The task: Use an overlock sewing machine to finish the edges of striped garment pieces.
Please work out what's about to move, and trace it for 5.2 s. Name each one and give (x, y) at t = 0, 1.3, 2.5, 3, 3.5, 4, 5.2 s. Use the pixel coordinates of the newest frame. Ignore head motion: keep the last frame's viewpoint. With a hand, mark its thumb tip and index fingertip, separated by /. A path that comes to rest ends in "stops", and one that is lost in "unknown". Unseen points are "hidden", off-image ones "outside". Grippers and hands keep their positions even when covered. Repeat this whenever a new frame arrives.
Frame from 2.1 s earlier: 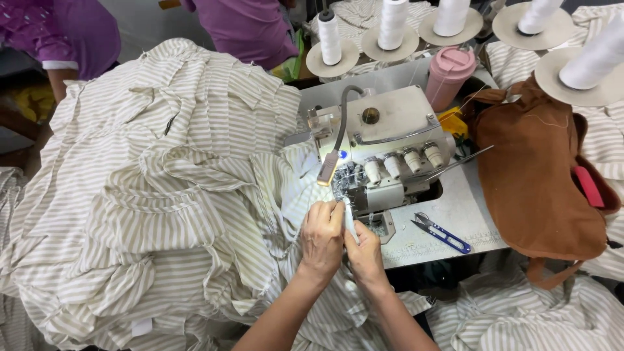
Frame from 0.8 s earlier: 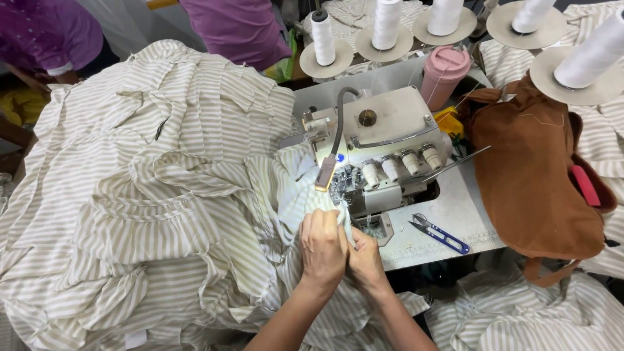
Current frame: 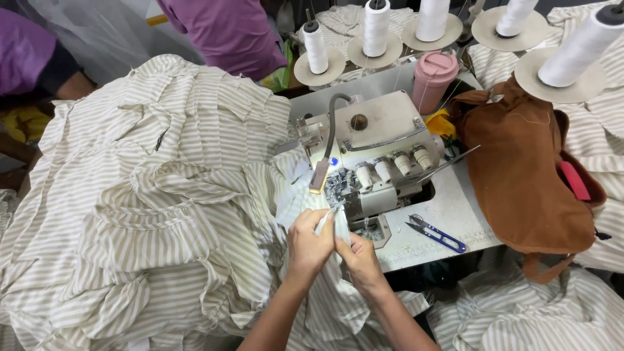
left hand: (330, 215)/(334, 211) (256, 247)/(254, 225) (311, 259)/(310, 261) (302, 218)/(294, 214) (299, 212)/(305, 208) (315, 209)/(315, 201) (327, 218)/(333, 210)
right hand: (335, 239)/(340, 251) (338, 296)/(351, 297) (330, 204)/(329, 204) (336, 211)/(336, 213) (341, 221)/(342, 225) stops

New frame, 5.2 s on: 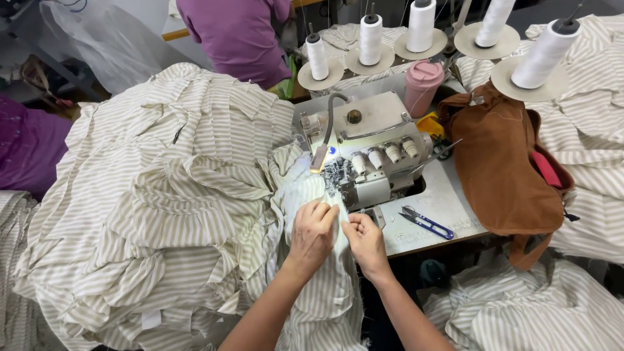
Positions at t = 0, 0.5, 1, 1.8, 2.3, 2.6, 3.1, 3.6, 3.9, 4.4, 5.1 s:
left hand: (332, 216)/(338, 209) (330, 217)/(338, 208) (332, 214)/(338, 204) (322, 215)/(335, 207) (320, 212)/(332, 203) (319, 213)/(328, 200) (326, 296)/(331, 287) (334, 301)/(338, 298) (298, 272)/(306, 276) (274, 234)/(276, 224) (259, 221)/(269, 216)
right hand: (345, 222)/(345, 221) (342, 221)/(345, 217) (345, 217)/(342, 221) (348, 226)/(346, 235) (349, 221)/(348, 230) (348, 225)/(350, 235) (350, 277)/(353, 285) (342, 229)/(346, 241) (351, 231)/(355, 241) (349, 234)/(355, 248) (344, 240)/(348, 256)

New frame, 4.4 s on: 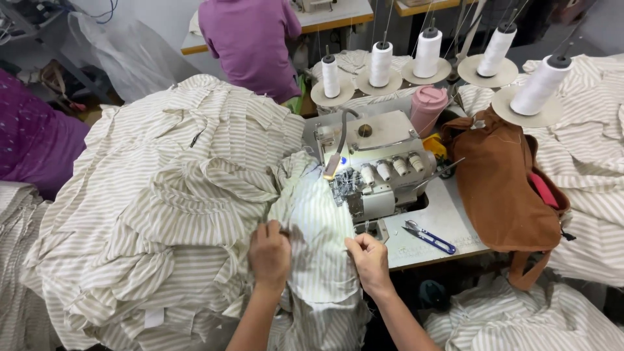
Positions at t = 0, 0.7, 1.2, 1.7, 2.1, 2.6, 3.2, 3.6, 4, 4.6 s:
left hand: (274, 238)/(277, 228) (263, 221)/(272, 217) (277, 212)/(280, 200) (293, 218)/(291, 222) (275, 213)/(284, 219) (318, 217)/(313, 212) (300, 218)/(297, 207) (331, 241)/(337, 242) (333, 234)/(339, 228) (330, 232)/(341, 222)
right hand: (347, 241)/(352, 254) (342, 246)/(345, 262) (343, 264)/(350, 273) (345, 230)/(345, 235) (348, 234)/(348, 241) (345, 234)/(345, 237) (342, 241)/(339, 245) (342, 243)/(339, 249) (341, 231)/(341, 240) (342, 228)/(341, 234)

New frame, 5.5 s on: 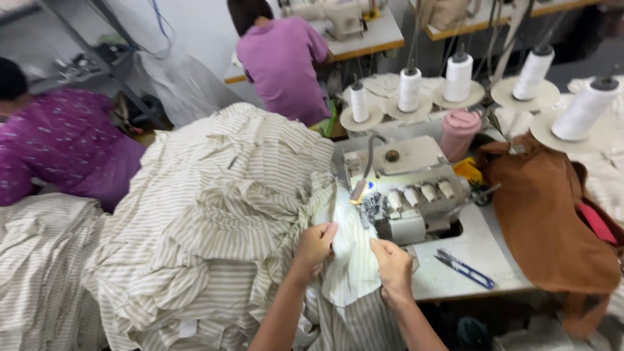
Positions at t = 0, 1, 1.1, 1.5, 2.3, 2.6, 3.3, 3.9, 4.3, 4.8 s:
left hand: (337, 224)/(333, 241) (331, 241)/(335, 239) (325, 247)/(328, 246) (320, 248)/(322, 245) (372, 262)/(379, 252) (376, 261)/(380, 250) (370, 255)/(378, 243) (368, 251)/(376, 245) (342, 260)/(328, 242) (306, 276)/(305, 264)
right hand: (372, 242)/(370, 243) (374, 249)/(372, 246) (374, 250)/(372, 250) (376, 255)/(373, 265) (379, 263)/(375, 267) (381, 267)/(378, 273) (384, 258)/(385, 268) (385, 255)/(385, 267) (382, 289)/(387, 290) outside

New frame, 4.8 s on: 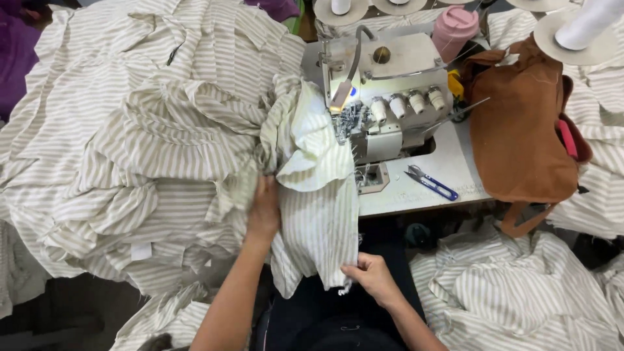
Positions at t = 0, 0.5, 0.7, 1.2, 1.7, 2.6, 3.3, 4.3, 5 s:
beige and white striped garment: (308, 185) (312, 178) (313, 178) (315, 172) (317, 168) (308, 178) (305, 182) (306, 183) (310, 175)
left hand: (276, 189)/(274, 177) (351, 276)/(351, 271) (350, 271)/(351, 270) (353, 282)/(359, 278) (357, 283)/(359, 277) (344, 299)/(348, 301) (340, 278)/(337, 292) (348, 283)/(339, 297) (325, 182)/(339, 180)
right hand: (342, 268)/(340, 267) (355, 276)/(351, 269) (358, 273)/(359, 269) (360, 284)/(357, 283) (362, 279)/(356, 276) (351, 197)/(345, 191) (345, 197)/(342, 202) (340, 193)/(340, 197) (349, 194)/(345, 196)

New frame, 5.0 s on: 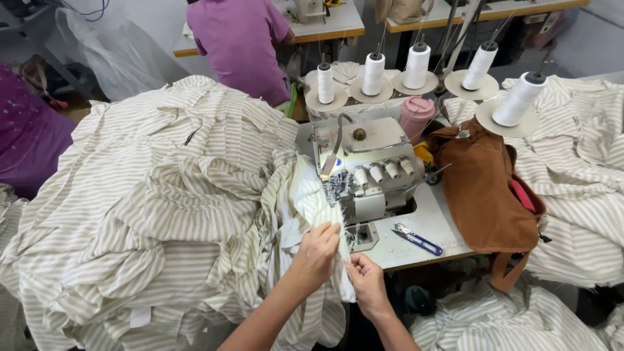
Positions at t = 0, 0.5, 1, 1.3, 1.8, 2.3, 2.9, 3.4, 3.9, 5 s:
beige and white striped garment: (306, 244) (303, 248) (300, 247) (296, 248) (285, 230) (291, 239) (290, 239) (288, 239) (289, 230) (287, 231)
left hand: (321, 250)/(333, 248) (324, 235)/(333, 235) (325, 236)/(324, 240) (306, 230)/(311, 230) (276, 163)/(279, 162) (314, 238)/(328, 219) (317, 239)/(316, 241) (321, 231)/(317, 237) (309, 230)/(318, 213) (330, 222)/(328, 236)
right hand: (344, 262)/(341, 263) (339, 247)/(338, 244) (338, 233)/(342, 235) (336, 230)/(343, 229) (274, 269)/(267, 255) (345, 216)/(331, 225) (330, 243)/(327, 234) (327, 230)/(324, 222) (334, 237)/(336, 238) (344, 230)/(333, 241)

